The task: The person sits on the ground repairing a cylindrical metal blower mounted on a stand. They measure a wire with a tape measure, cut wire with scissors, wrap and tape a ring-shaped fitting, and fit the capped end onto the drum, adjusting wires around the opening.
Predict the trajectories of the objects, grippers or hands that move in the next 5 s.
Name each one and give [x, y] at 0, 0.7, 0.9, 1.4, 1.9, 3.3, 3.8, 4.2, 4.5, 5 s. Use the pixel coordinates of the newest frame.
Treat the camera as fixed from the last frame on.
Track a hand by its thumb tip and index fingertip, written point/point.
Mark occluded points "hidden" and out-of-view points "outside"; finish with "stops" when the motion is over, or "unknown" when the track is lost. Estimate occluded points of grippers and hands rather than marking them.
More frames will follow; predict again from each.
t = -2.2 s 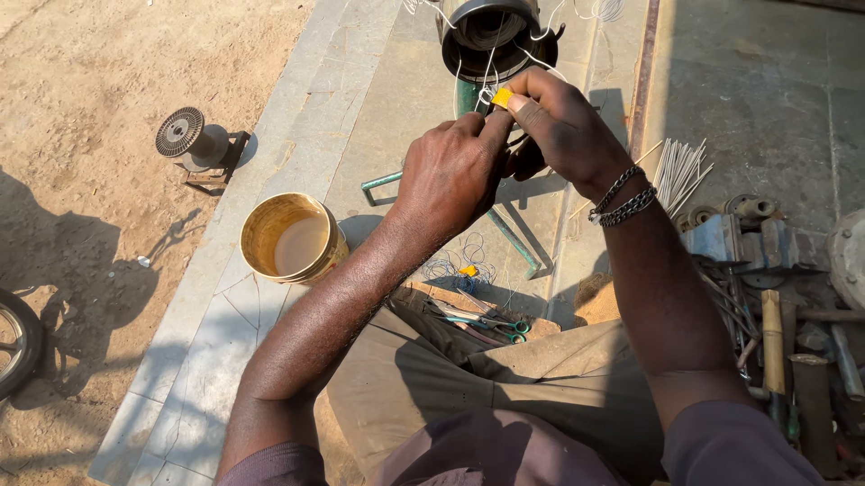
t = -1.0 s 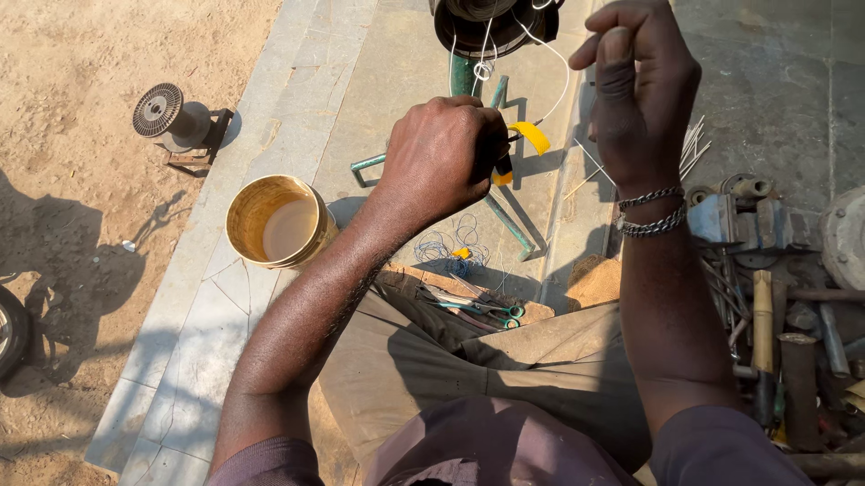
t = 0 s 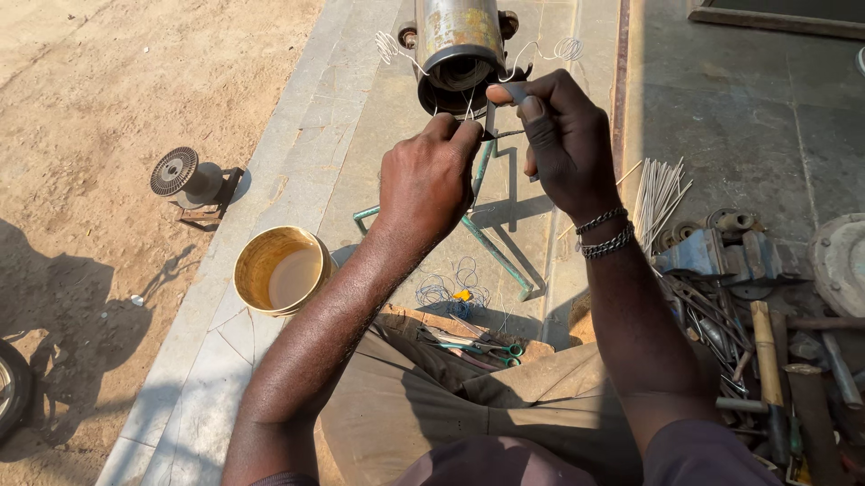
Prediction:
yellow-backed tape strip: [514, 93] [520, 158] [521, 164] [494, 178] [606, 143] [569, 153] [490, 204] [473, 207] [547, 228] [461, 116]
white wire with taped splice: [500, 134] [497, 126] [486, 111] [509, 132] [505, 133] [489, 133] [490, 145] [487, 129] [476, 128] [477, 144]
left hand: [473, 154]/[470, 135] [476, 175]/[495, 137] [481, 165]/[479, 143] [488, 140]/[485, 124] [473, 146]/[484, 127] [461, 146]/[463, 127] [471, 154]/[471, 132] [464, 144]/[475, 125] [455, 140]/[462, 118] [468, 156]/[462, 139]
right hand: [532, 108]/[519, 106] [488, 109]/[494, 71] [488, 92]/[482, 75] [499, 143]/[482, 143] [606, 137]/[612, 144] [581, 168]/[568, 173] [520, 103]/[513, 105] [482, 174]/[463, 175] [552, 217]/[529, 231] [483, 101]/[465, 106]

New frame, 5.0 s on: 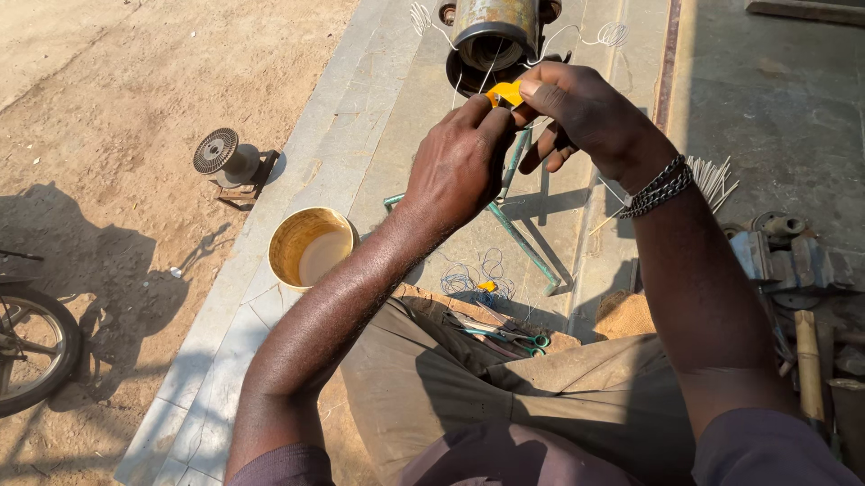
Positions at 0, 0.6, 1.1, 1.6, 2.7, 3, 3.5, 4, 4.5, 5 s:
yellow-backed tape strip: [506, 94] [532, 175] [541, 100] [548, 172] [540, 196] [533, 347] [520, 347] stops
black electrical tape roll: [555, 71] [555, 71] [555, 71] [555, 71] [555, 71] [555, 71] [560, 67] [564, 65] [568, 63] [567, 194]
white wire with taped splice: [519, 126] [524, 126] [519, 132] [520, 140] [508, 137] [511, 147] [515, 148] [519, 148] [530, 149] [530, 150]
left hand: [509, 138]/[504, 120] [503, 137]/[506, 120] [502, 149]/[502, 122] [509, 147]/[503, 139] [486, 149]/[488, 137] [490, 153]/[493, 146] unknown
right hand: [528, 81]/[509, 87] [539, 182]/[527, 198] [536, 99]/[535, 106] [558, 133]/[554, 138] [539, 185]/[532, 179] [508, 322]/[502, 319] unknown

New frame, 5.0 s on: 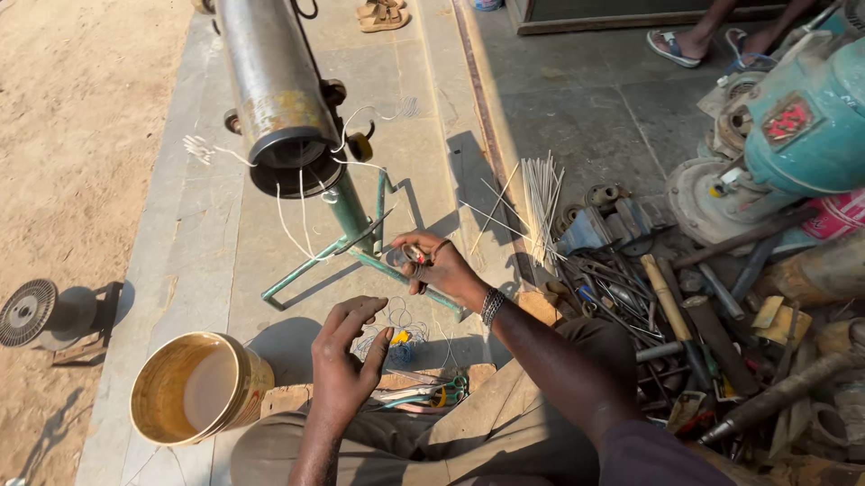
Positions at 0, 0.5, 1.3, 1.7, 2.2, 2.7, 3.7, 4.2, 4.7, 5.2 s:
black electrical tape roll: [416, 254] [389, 301] [395, 309] [401, 310] [448, 167] [374, 233] [365, 244] stops
white wire with taped splice: [362, 235] [362, 235] [362, 235] [362, 235] [329, 208] [363, 213] [378, 204] stops
left hand: [388, 328]/[381, 297] [384, 317]/[374, 299] [376, 306]/[376, 305] [361, 295]/[364, 298] [302, 232]/[301, 218] [319, 244]/[326, 224] [336, 243]/[346, 212] [336, 243]/[346, 211] [337, 247]/[349, 216] [341, 250]/[352, 215]
right hand: [403, 266]/[397, 245] [398, 312]/[378, 295] [402, 319]/[389, 306] [432, 298]/[395, 289] [505, 150]/[426, 153] [390, 227]/[379, 201] [373, 245]/[360, 199] stops

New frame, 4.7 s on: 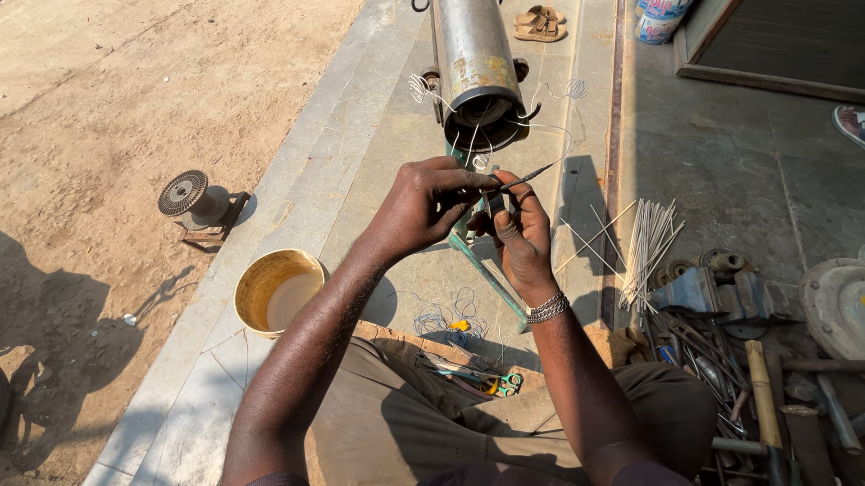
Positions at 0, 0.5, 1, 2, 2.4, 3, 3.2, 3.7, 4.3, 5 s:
black electrical tape roll: [499, 207] [500, 205] [501, 207] [504, 213] [505, 208] [510, 212] [505, 214] [506, 218] [516, 220] [501, 160]
left hand: [468, 204]/[491, 179] [471, 207]/[494, 178] [474, 212]/[495, 189] [500, 198]/[487, 185] [491, 214]/[494, 181] [495, 191]/[488, 177] [511, 188]/[486, 179] [484, 198]/[486, 184] [494, 195]/[499, 186] [493, 190]/[494, 170]
right hand: [500, 215]/[495, 174] [501, 216]/[497, 173] [500, 220]/[500, 177] [505, 218]/[504, 180] [510, 222]/[505, 185] [504, 228]/[502, 211] [495, 229]/[505, 211] [493, 236]/[504, 228] [502, 239]/[550, 202] [496, 154]/[517, 149]

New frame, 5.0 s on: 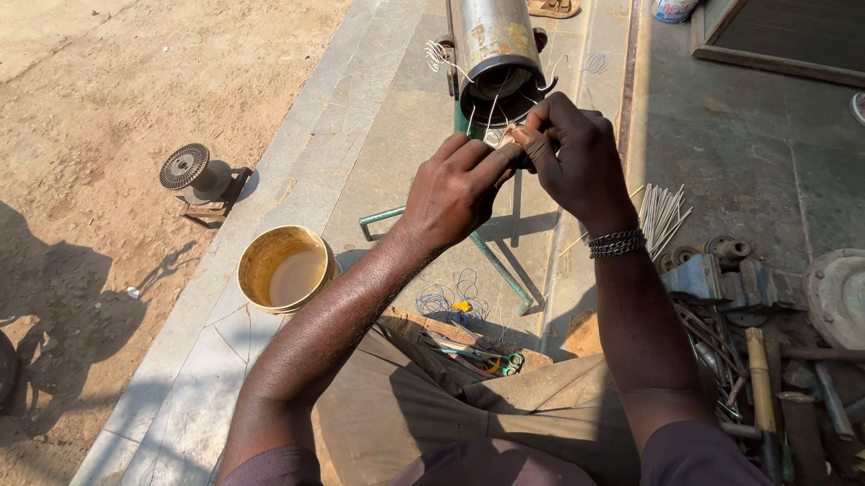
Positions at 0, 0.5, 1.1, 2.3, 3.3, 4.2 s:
black electrical tape roll: [515, 140] [524, 191] [524, 171] [534, 168] [523, 166] [514, 141]
white wire with taped splice: [522, 157] [518, 165] [507, 138] [517, 131] [516, 131] [503, 130]
left hand: [505, 171]/[507, 151] [504, 169]/[506, 161] [490, 156]/[497, 150] [502, 150]/[507, 140] [497, 145]/[502, 132] [485, 147]/[497, 135]
right hand: [511, 134]/[532, 129] [523, 165]/[529, 164] [513, 180]/[541, 154] [508, 175]/[541, 158] [513, 159]/[517, 163] [508, 122]/[505, 119]

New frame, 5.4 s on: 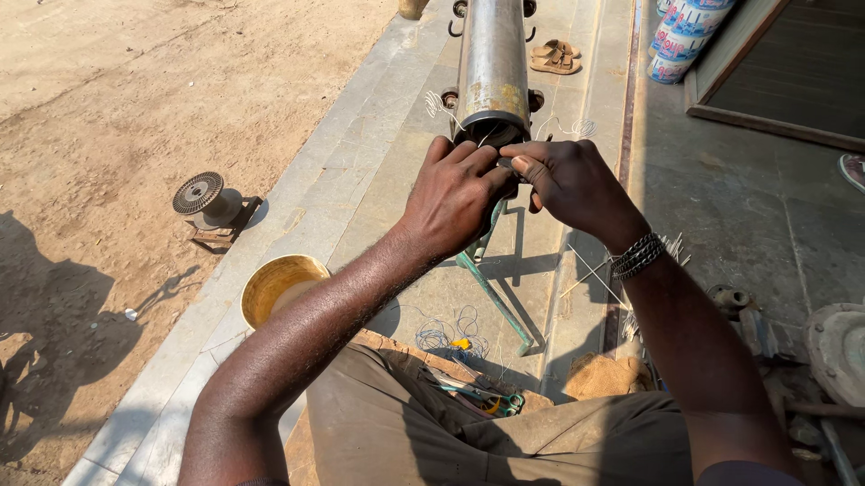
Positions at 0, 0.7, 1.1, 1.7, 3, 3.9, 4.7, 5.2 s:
black electrical tape roll: [514, 167] [543, 159] [518, 177] [529, 214] [537, 216] [495, 231] [546, 179] [509, 177]
white wire with taped splice: hidden [517, 149] [521, 153] [526, 158] [523, 182] [509, 225] [516, 177] hidden
left hand: [502, 187]/[504, 175] [494, 189]/[508, 170] [505, 184]/[509, 164] [499, 194]/[510, 171] [502, 193]/[508, 185] [489, 226]/[497, 218] [495, 193]/[503, 188] [494, 191]/[503, 176]
right hand: [513, 163]/[503, 153] [528, 194]/[563, 139] [511, 159]/[504, 163] [519, 211]/[540, 197] [515, 217]/[544, 196] [548, 201]/[547, 194] [522, 212]/[562, 167] [513, 174]/[498, 157]

